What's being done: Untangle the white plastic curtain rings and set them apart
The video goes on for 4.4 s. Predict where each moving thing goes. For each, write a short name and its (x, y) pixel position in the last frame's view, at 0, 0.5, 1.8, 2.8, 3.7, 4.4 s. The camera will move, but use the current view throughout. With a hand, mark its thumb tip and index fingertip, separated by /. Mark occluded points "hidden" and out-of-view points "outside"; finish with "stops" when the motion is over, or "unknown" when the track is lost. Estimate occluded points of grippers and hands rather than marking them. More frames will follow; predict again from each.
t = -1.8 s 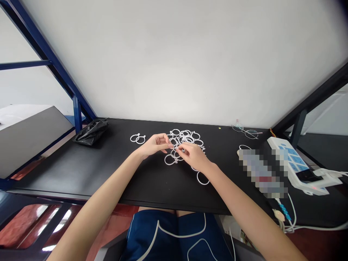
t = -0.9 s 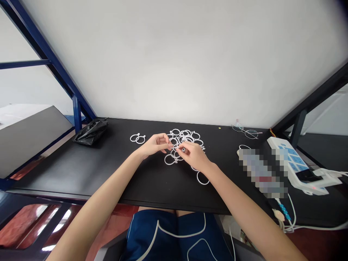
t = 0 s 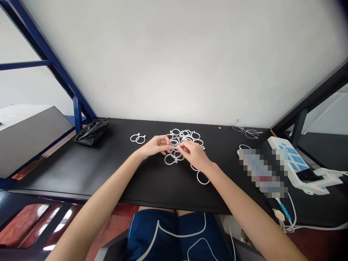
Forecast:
left hand: (174, 147)/(167, 146) (174, 149)/(172, 143) (177, 143)/(174, 146) stops

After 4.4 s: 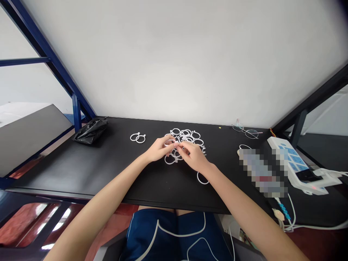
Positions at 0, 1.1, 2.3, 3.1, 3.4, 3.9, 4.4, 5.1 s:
left hand: (177, 144)/(176, 144) (177, 144)/(175, 146) (178, 146)/(174, 148) (180, 151)/(174, 150) (180, 149)/(175, 150) (179, 149)/(175, 150) (180, 152)/(177, 151) (179, 146)/(177, 151)

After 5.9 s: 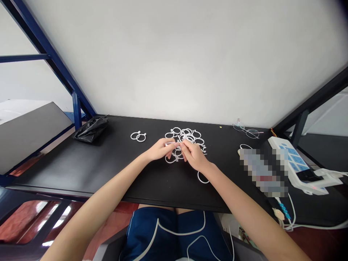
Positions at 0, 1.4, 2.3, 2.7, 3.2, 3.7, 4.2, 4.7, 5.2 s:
white plastic curtain ring: (172, 144) (170, 145) (171, 144) (171, 144) (171, 144) (166, 136) (149, 131) (147, 134) (148, 137)
left hand: (179, 143)/(171, 151) (179, 144)/(173, 152) (179, 145)/(173, 152) (179, 145)/(173, 151) (179, 144)/(173, 151) (172, 137)/(165, 140) (154, 132)/(148, 134) (151, 133)/(145, 136) (151, 136)/(147, 138)
right hand: (180, 144)/(185, 153) (180, 144)/(184, 154) (180, 144)/(183, 154) (180, 144)/(183, 154) (180, 143)/(182, 154) (183, 140)/(184, 151) (182, 141)/(184, 153) (175, 149)/(182, 155) (174, 162)/(174, 162)

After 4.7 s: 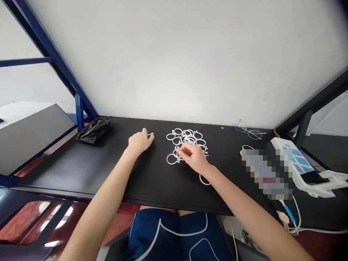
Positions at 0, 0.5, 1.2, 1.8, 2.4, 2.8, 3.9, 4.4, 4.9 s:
white plastic curtain ring: (172, 159) (173, 158) (172, 150) (173, 148) (174, 146) (176, 146) (176, 145) (171, 145) (170, 144)
left hand: (152, 134)/(146, 137) (153, 137)/(149, 139) (153, 139)/(148, 136) (166, 146)/(167, 146) (181, 151)/(179, 142) (181, 154)/(179, 144) (182, 149)/(179, 138) (175, 143)/(173, 146) (173, 141)/(172, 145)
right hand: (177, 150)/(184, 156) (176, 163)/(176, 163) (180, 155)/(175, 155) (180, 152)/(176, 152) (181, 148)/(180, 150) (183, 147)/(181, 148) (180, 148)/(179, 149) (177, 151)/(176, 155) (177, 152)/(176, 157)

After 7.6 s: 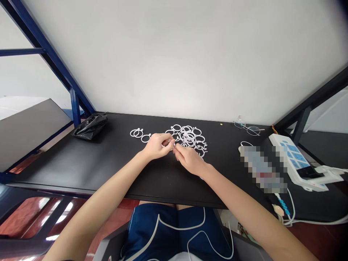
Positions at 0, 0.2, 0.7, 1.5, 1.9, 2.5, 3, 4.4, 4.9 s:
white plastic curtain ring: (168, 142) (164, 137) (152, 133) (153, 138) stops
white plastic curtain ring: (169, 146) (169, 146) (169, 146) (170, 153) (172, 147) (175, 140) (176, 144) (171, 138) (170, 142)
left hand: (174, 141)/(170, 145) (170, 134)/(167, 137) (159, 132)/(153, 132) (159, 131)/(155, 130) (176, 136)/(177, 142) (177, 146)/(181, 141) (176, 154)/(182, 142) (177, 140)/(176, 141) (177, 138)/(175, 147)
right hand: (175, 150)/(175, 156) (175, 148)/(177, 152) (168, 165)/(166, 158) (175, 157)/(171, 162) (175, 151)/(174, 157) (175, 147)/(175, 151) (179, 142)/(176, 143) (178, 144)/(178, 149) (175, 147)/(176, 152)

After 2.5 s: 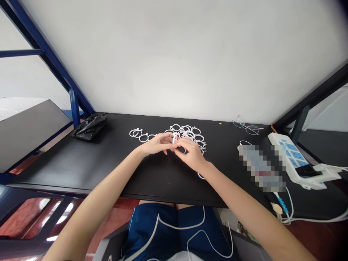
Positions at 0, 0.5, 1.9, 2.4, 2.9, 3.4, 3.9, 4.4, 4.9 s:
white plastic curtain ring: (175, 140) (175, 144) (170, 138) (169, 142) (170, 143) (170, 144) (167, 145) (167, 148) (166, 149)
left hand: (177, 146)/(180, 140) (175, 154)/(181, 142) (176, 139)/(175, 141) (176, 138)/(174, 147) (178, 141)/(174, 149) (176, 133)/(174, 146) (174, 136)/(168, 147) (175, 140)/(166, 150) (174, 138)/(168, 151)
right hand: (174, 147)/(174, 150) (178, 142)/(175, 142) (177, 143)/(177, 148) (175, 147)/(175, 152) (177, 145)/(180, 152) (175, 146)/(179, 153) (172, 150)/(175, 157) (170, 154)/(174, 161) (170, 155)/(175, 163)

